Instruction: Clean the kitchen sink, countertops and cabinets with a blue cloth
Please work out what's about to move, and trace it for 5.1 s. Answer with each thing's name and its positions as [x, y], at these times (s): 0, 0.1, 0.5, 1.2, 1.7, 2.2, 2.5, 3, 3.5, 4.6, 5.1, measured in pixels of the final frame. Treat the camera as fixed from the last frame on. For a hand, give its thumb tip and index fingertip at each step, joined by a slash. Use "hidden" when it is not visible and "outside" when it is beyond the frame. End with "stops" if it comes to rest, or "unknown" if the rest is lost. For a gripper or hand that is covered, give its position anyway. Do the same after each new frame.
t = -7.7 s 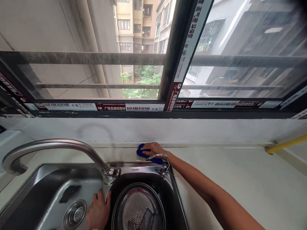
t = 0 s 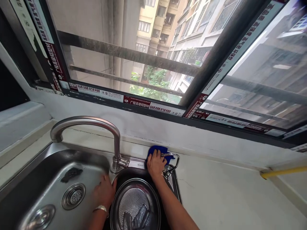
blue cloth: [158, 154] [157, 153] [127, 145] [131, 148] [167, 156] [140, 151] [141, 150] [159, 157] [130, 148] [148, 200] [117, 185]
right hand: [153, 153]/[155, 150] [149, 154]/[150, 149] [119, 149]/[117, 145] [130, 151]/[127, 144] [159, 156]/[160, 156] [133, 152]/[132, 147] [136, 152]/[134, 147] [153, 154]/[153, 153] [124, 147]/[121, 143] [153, 190]/[152, 183] [123, 194]/[118, 189]

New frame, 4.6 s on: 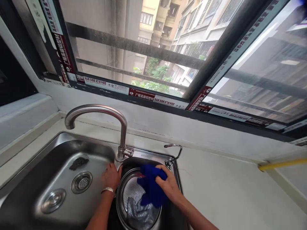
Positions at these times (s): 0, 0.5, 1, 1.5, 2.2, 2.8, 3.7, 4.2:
blue cloth: [152, 185] [124, 170] [119, 159] [130, 184] [123, 138] [119, 146] [127, 142] [175, 113]
right hand: [156, 176]/[156, 170] [129, 178]/[125, 173] [117, 168]/[114, 166] [135, 181]/[131, 178] [122, 143]/[128, 130] [118, 153]/[116, 140] [131, 143]/[126, 140] [178, 114]/[186, 110]

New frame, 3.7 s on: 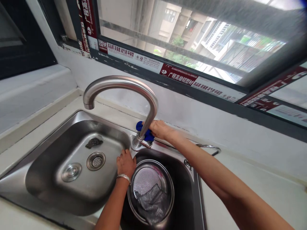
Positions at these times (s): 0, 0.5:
blue cloth: [145, 131] [240, 103]
right hand: [150, 133]/[144, 129] [252, 105]/[265, 99]

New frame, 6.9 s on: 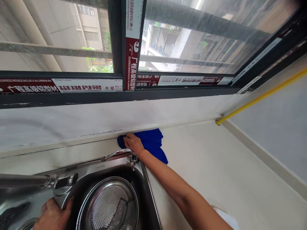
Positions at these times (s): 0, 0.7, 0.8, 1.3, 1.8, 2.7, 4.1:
blue cloth: [146, 144] [153, 147] [151, 148] [141, 148] [140, 149] [138, 148] [144, 148]
right hand: [126, 140]/[125, 142] [134, 141]/[131, 138] [132, 141]/[129, 139] [118, 143]/[119, 145] [117, 146]/[115, 142] [115, 143]/[114, 144] [123, 140]/[123, 142]

